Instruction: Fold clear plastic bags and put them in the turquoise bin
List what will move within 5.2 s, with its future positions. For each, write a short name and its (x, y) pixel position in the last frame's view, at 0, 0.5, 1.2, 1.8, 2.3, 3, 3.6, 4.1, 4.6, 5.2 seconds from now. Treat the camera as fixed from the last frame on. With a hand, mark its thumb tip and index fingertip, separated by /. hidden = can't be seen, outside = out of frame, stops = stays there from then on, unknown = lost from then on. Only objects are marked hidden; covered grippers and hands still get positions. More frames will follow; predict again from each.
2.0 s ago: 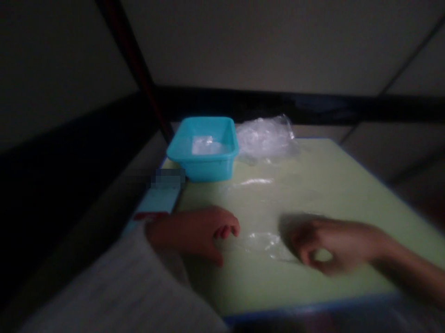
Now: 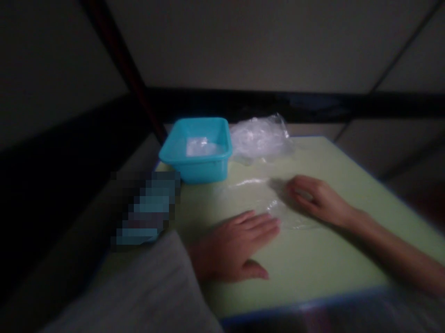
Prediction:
clear plastic bag: (267, 204) (267, 209) (274, 215) (276, 219) (276, 219) (276, 218) (273, 221) (271, 223) (277, 218) (280, 228)
left hand: (273, 285)/(285, 232) (286, 301)/(292, 241) (261, 243)/(268, 207) (252, 236)/(261, 209) (252, 237)/(261, 210) (252, 236)/(262, 211) (251, 227)/(257, 206) (249, 227)/(256, 205) (254, 233)/(261, 224) (271, 268)/(279, 258)
right hand: (294, 195)/(287, 197) (280, 208)/(276, 183) (311, 222)/(289, 176) (297, 196)/(282, 176) (279, 190)/(270, 176) (288, 187)/(282, 168) (285, 218)/(266, 186) (279, 223)/(264, 186) (293, 190)/(279, 184) (285, 204)/(270, 186)

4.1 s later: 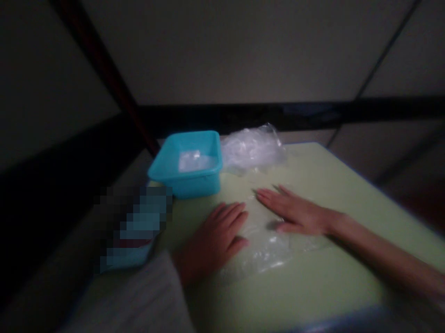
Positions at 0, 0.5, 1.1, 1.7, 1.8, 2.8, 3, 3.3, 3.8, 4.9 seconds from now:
clear plastic bag: (268, 237) (273, 231) (277, 242) (281, 257) (278, 258) (268, 246) stops
left hand: (245, 242)/(252, 217) (249, 250)/(257, 238) (269, 289)/(277, 276) (280, 304)/(294, 286) (257, 252)/(268, 231) (230, 218)/(236, 202) (239, 228)/(247, 206) (248, 239)/(258, 211) (248, 239)/(258, 212) (245, 215)/(254, 198)
right hand: (275, 236)/(258, 198) (288, 200)/(274, 194) (281, 215)/(265, 197) (278, 240)/(254, 214) (282, 222)/(262, 203) (291, 200)/(276, 195) (285, 208)/(271, 199) (276, 218)/(261, 201) (269, 212)/(258, 188) (274, 215)/(259, 199)

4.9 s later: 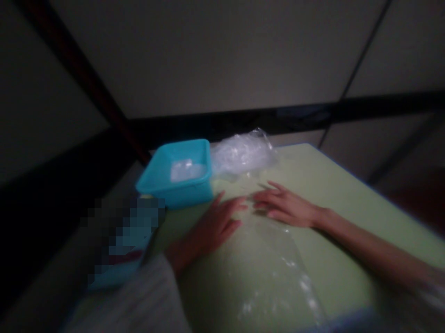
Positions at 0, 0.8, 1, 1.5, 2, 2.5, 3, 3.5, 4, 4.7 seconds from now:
left hand: (239, 222)/(246, 203) (242, 226)/(248, 202) (242, 225)/(246, 200) (242, 227)/(250, 205) (242, 226)/(249, 204) (230, 213)/(246, 209) (227, 211)/(249, 216) (225, 213)/(249, 221) (194, 192)/(229, 198) (228, 220)/(250, 229)
right hand: (266, 220)/(252, 205) (270, 227)/(254, 215) (271, 227)/(255, 216) (264, 220)/(252, 195) (265, 215)/(254, 194) (282, 199)/(257, 188) (282, 213)/(254, 195) outside outside/(294, 311) (309, 328)/outside

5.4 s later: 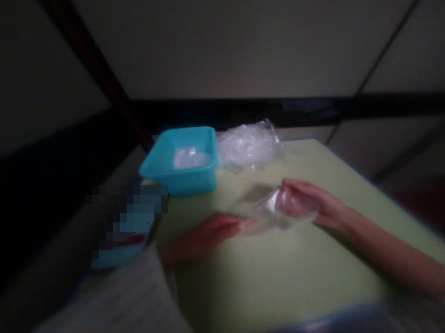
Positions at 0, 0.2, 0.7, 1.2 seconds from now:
clear plastic bag: (270, 209) (266, 204) (263, 207) (261, 212)
left hand: (246, 229)/(258, 226) (245, 221)/(257, 223) (240, 212)/(252, 219) (248, 232)/(257, 227)
right hand: (294, 186)/(288, 197) (315, 175)/(280, 194) (287, 216)/(274, 205) (281, 199)/(277, 188)

